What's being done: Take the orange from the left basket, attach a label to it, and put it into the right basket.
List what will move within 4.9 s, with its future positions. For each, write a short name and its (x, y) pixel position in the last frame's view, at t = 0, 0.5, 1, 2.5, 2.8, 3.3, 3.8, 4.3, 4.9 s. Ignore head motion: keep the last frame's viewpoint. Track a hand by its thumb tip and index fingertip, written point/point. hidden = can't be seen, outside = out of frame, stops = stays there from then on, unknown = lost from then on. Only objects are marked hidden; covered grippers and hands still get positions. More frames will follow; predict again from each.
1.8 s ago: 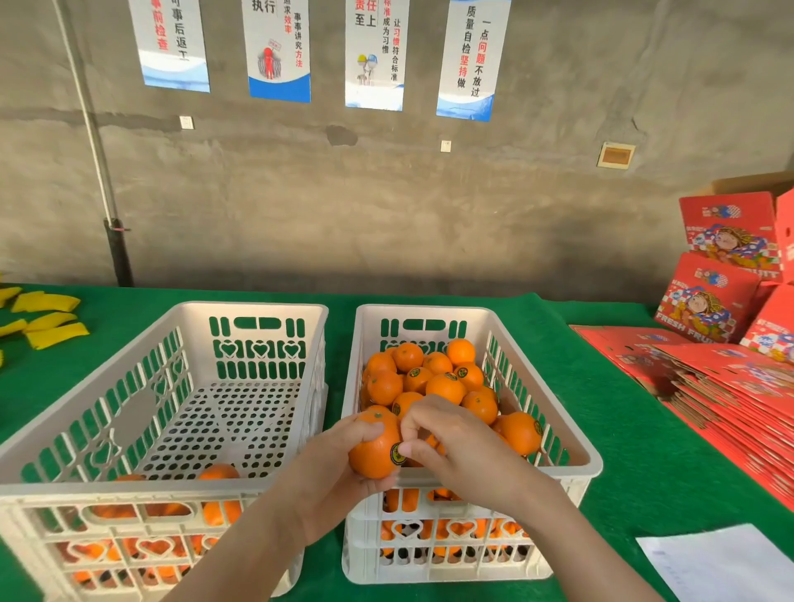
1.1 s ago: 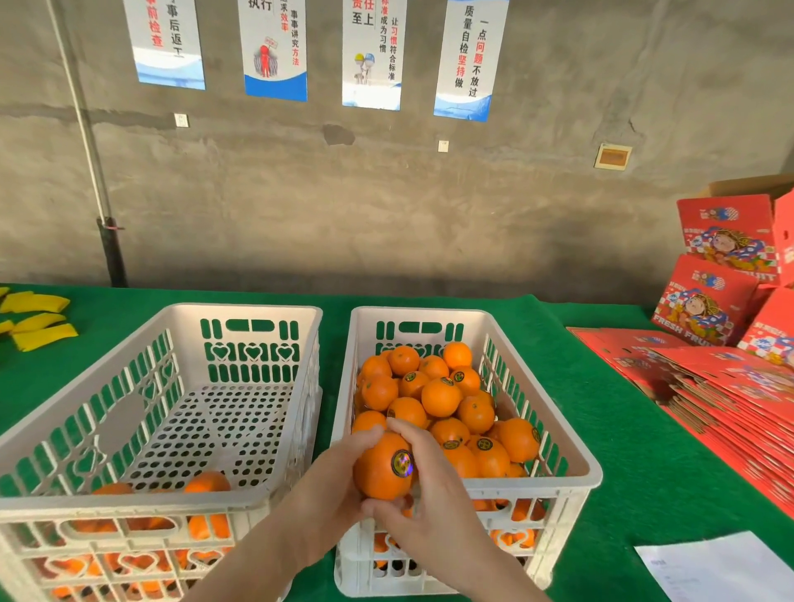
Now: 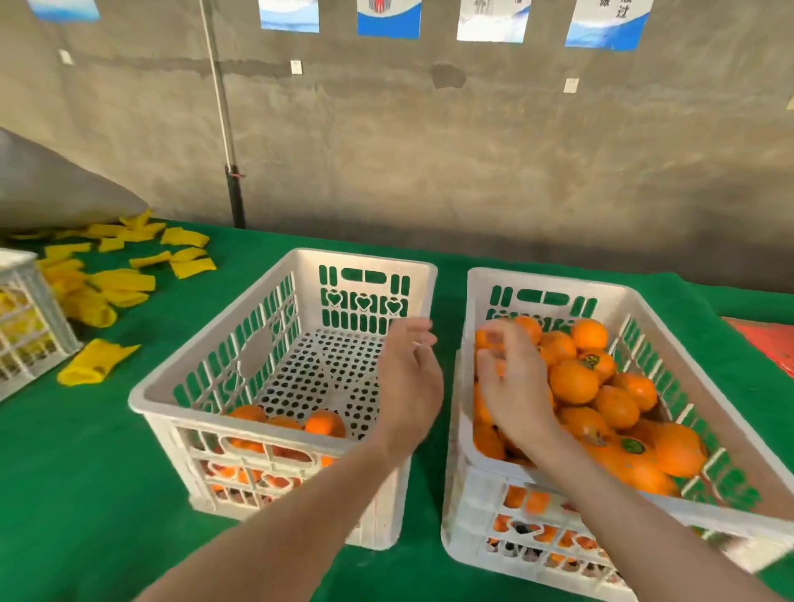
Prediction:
orange: (325, 427) (342, 411) (361, 392) (417, 565) (452, 581) outside outside outside outside
left hand: (417, 343)/(433, 325) (358, 438)/(365, 433) (349, 429)/(385, 372) outside/(417, 530) outside/(455, 552) outside outside outside/(507, 595) (531, 572)/(542, 560)
right hand: (482, 347)/(478, 325) (373, 392)/(361, 379) (393, 372)/(371, 363) outside outside outside outside outside outside

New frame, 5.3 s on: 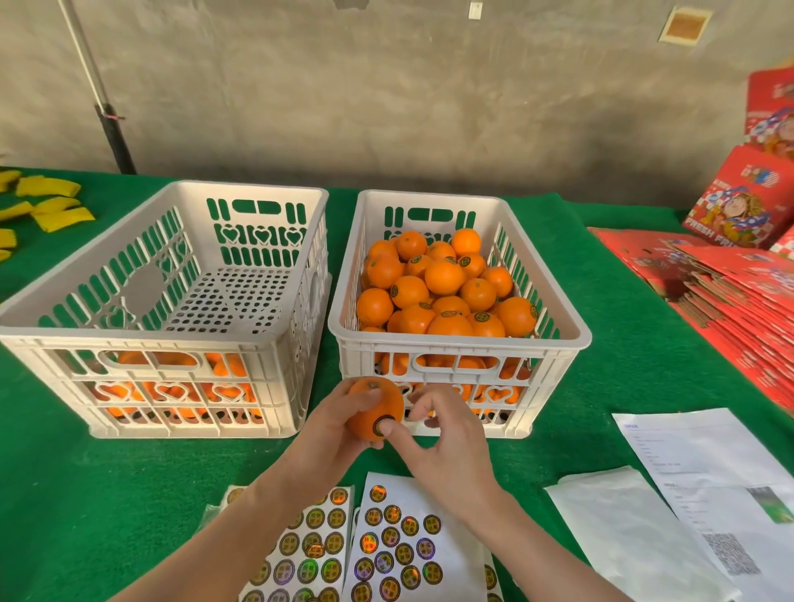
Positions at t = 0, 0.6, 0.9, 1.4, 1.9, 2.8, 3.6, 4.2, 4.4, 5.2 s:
orange: (375, 408) (484, 276) (511, 323) hidden hidden hidden (522, 343) stops
orange: hidden hidden hidden hidden hidden hidden hidden hidden (178, 305) (327, 318)
partly used sticker sheet: (416, 541) (416, 541) (416, 541) (416, 541) (419, 568) (415, 556) (420, 509) stops
round holographic label: (383, 426) (501, 262) hidden hidden hidden hidden hidden hidden hidden hidden
round holographic label: (377, 493) (377, 493) (377, 493) (377, 493) (377, 493) (393, 467) hidden hidden hidden (314, 201)
left hand: (382, 397)/(392, 383) (394, 298)/(397, 286) (398, 305)/(396, 292) (385, 340)/(392, 324) (352, 473)/(357, 457) (385, 476)/(392, 467) (162, 287)/(171, 277) (169, 340)/(175, 345) (169, 318)/(189, 286) (330, 301)/(343, 292)
right hand: (383, 421)/(409, 413) (476, 295)/(488, 263) (516, 343)/(507, 327) (399, 483)/(417, 483) (389, 507)/(397, 493) (404, 472)/(403, 476) (229, 284)/(204, 237) (224, 299)/(208, 250) (220, 278)/(222, 220) (320, 337)/(375, 243)

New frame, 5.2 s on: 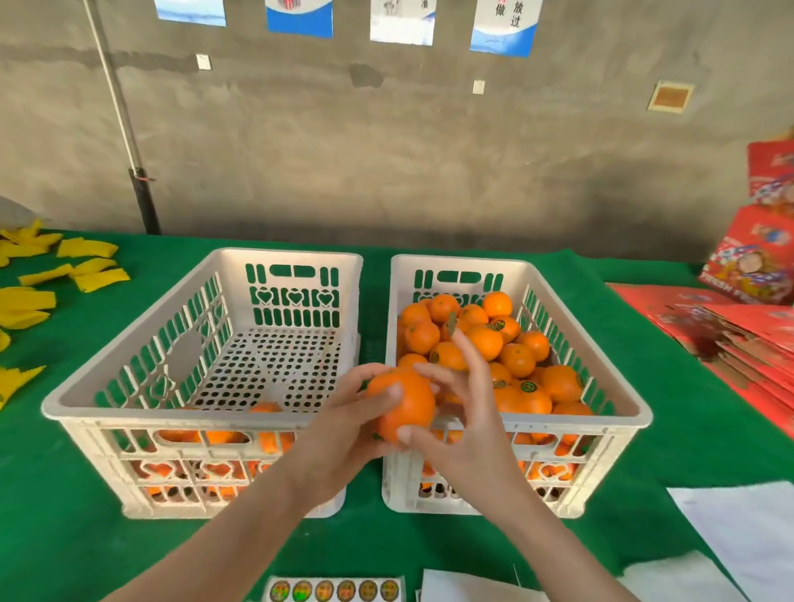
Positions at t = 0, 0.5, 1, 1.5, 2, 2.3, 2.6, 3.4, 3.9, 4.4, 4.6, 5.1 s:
orange: (401, 405) (428, 431) (441, 464) (493, 392) (426, 372) hidden hidden hidden hidden hidden hidden hidden
orange: (264, 413) (264, 413) (264, 413) (264, 413) (264, 413) (264, 413) (264, 413) (264, 413) (264, 413) (264, 413) (264, 413) (279, 406)
partly used sticker sheet: (478, 588) (478, 588) (478, 588) (478, 588) (478, 588) (478, 588) (478, 588) outside outside outside stops
round holographic label: (450, 325) (457, 440) (471, 478) (529, 403) hidden hidden hidden hidden hidden hidden hidden hidden
round holographic label: hidden hidden hidden hidden hidden hidden outside outside (490, 595) (435, 486) hidden hidden
left hand: (406, 388)/(408, 373) (429, 406)/(434, 401) (438, 439)/(450, 429) (458, 325)/(482, 342) (404, 353)/(421, 340) (418, 349)/(428, 351) (442, 371)/(444, 364) (441, 565)/(440, 573) (442, 566)/(441, 567) (387, 437)/(399, 432) (276, 338)/(294, 323) (277, 412)/(292, 406)
right hand: (396, 426)/(451, 331) (451, 432)/(451, 444) (458, 465)/(472, 432) (459, 429)/(499, 352) (420, 399)/(429, 363) (426, 372)/(424, 346) (439, 554)/(468, 566) (457, 559)/(464, 545) (471, 575)/(472, 584) (416, 468)/(418, 475) (326, 367)/(317, 318) (306, 368)/(292, 308)

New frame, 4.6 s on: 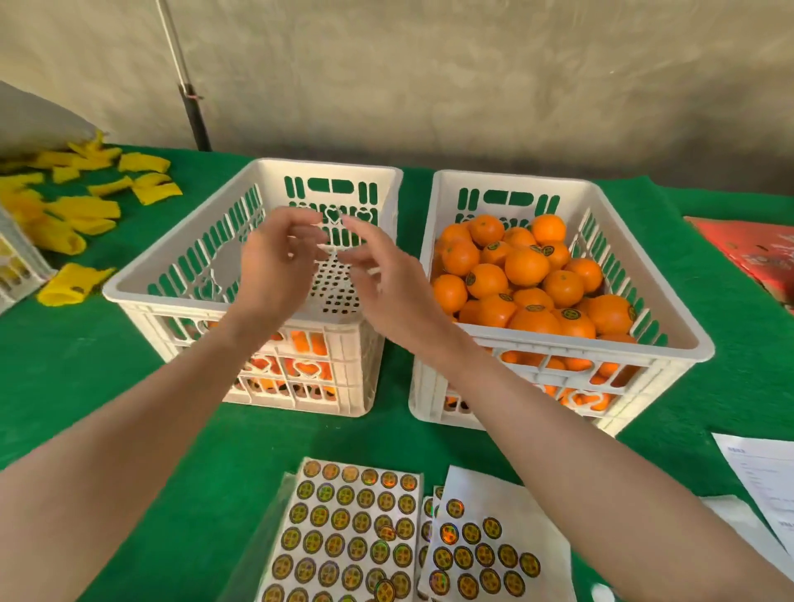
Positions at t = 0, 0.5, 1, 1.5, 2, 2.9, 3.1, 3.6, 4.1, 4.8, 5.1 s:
orange: (309, 341) (316, 322) (322, 305) (326, 238) (418, 305) (449, 340) (488, 318) (574, 282) (568, 284) stops
partly used sticker sheet: (496, 541) (496, 541) (496, 541) (496, 541) (496, 541) (496, 541) (496, 541) (496, 541) (496, 541) (493, 538) (498, 525)
round holographic label: hidden hidden hidden hidden (456, 296) (460, 342) (508, 329) (580, 270) (569, 271) stops
left hand: (303, 236)/(320, 222) (310, 318)/(325, 315) (320, 317)/(341, 292) (316, 204)/(348, 231) (425, 271)/(442, 290) (449, 309)/(467, 322) (457, 265)/(502, 310) (488, 282)/(484, 279) (484, 281)/(479, 288) (457, 460)/(455, 461) (459, 463)/(463, 465)
right hand: (351, 268)/(343, 216) (337, 276)/(324, 215) (339, 259)/(339, 200) (326, 264)/(379, 169) (457, 296)/(455, 301) (441, 348)/(473, 301) (449, 352)/(501, 286) (550, 289)/(591, 268) (511, 385)/(509, 393) (474, 466)/(483, 456) (476, 480)/(479, 464)

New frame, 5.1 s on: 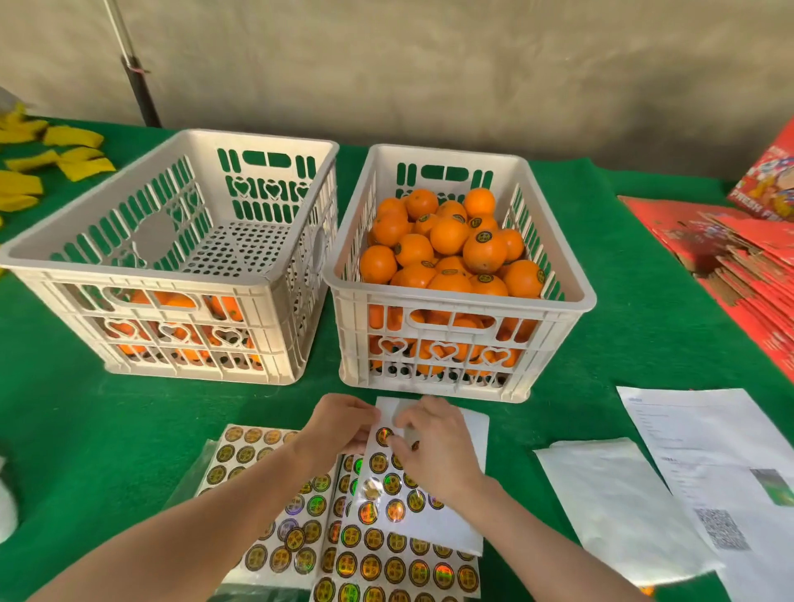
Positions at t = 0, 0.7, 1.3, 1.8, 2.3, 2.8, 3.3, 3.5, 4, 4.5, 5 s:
orange: hidden hidden hidden hidden (182, 239) (238, 207) (326, 239) (334, 245) (428, 221) (485, 218) (487, 217)
round holographic label: (385, 437) (341, 368) hidden hidden hidden (183, 185) (297, 215) (313, 219) (437, 203) (488, 196) hidden
left hand: (376, 419)/(379, 421) (335, 365)/(345, 350) (152, 242)/(161, 235) (178, 288)/(183, 292) (169, 241)/(176, 229) (215, 179)/(242, 192) (310, 211)/(324, 219) (325, 221)/(346, 228) (390, 213)/(406, 230) (406, 251)/(405, 258) (418, 258)/(409, 266)
right hand: (390, 434)/(395, 419) (358, 366)/(360, 376) (209, 240)/(202, 193) (220, 252)/(211, 211) (218, 214)/(214, 193) (238, 205)/(233, 206) (327, 229)/(331, 233) (333, 237)/(345, 232) (390, 242)/(437, 174) (475, 230)/(490, 218) (398, 417)/(414, 419)

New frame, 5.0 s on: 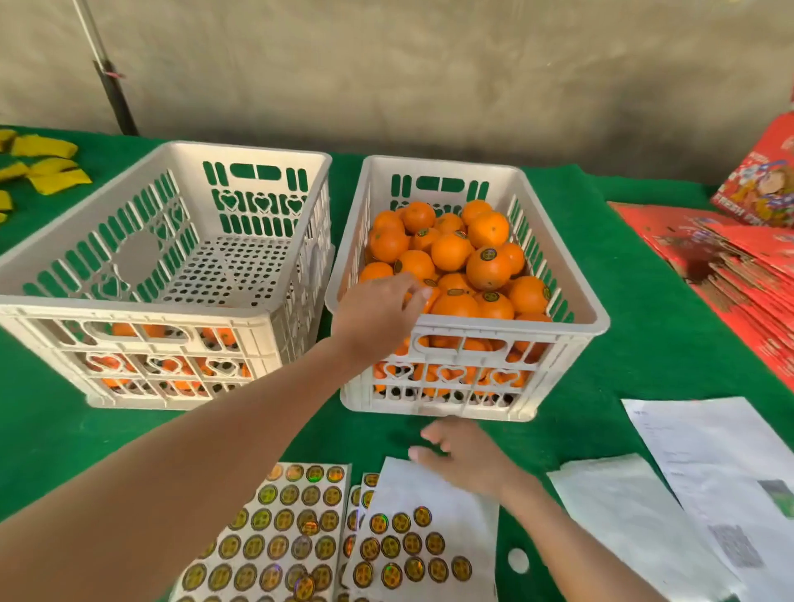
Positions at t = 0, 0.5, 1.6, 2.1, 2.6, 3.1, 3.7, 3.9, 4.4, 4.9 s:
orange: (218, 335) (218, 335) (218, 335) (218, 335) (218, 335) (225, 315) (197, 208) (234, 221) (318, 258) (482, 223)
partly used sticker sheet: (424, 531) (424, 528) (410, 508) stops
round holographic label: hidden hidden (408, 450) hidden hidden hidden (218, 218) (245, 227) (326, 261) (498, 217)
left hand: (426, 283)/(415, 289) (408, 465)/(390, 440) (381, 431)/(373, 390) (188, 248)/(199, 253) (186, 269)/(192, 255) (227, 329)/(255, 298) (197, 175)/(229, 196) (234, 185)/(265, 211) (323, 222)/(341, 242) (409, 278)/(397, 302)
right hand: (408, 447)/(423, 446) (417, 456)/(430, 452) (413, 447)/(417, 454) (258, 245)/(258, 222) (221, 252)/(208, 203) (220, 246)/(212, 198) (225, 215)/(218, 220) (249, 222)/(246, 228) (325, 250)/(344, 212) (454, 238)/(498, 195)

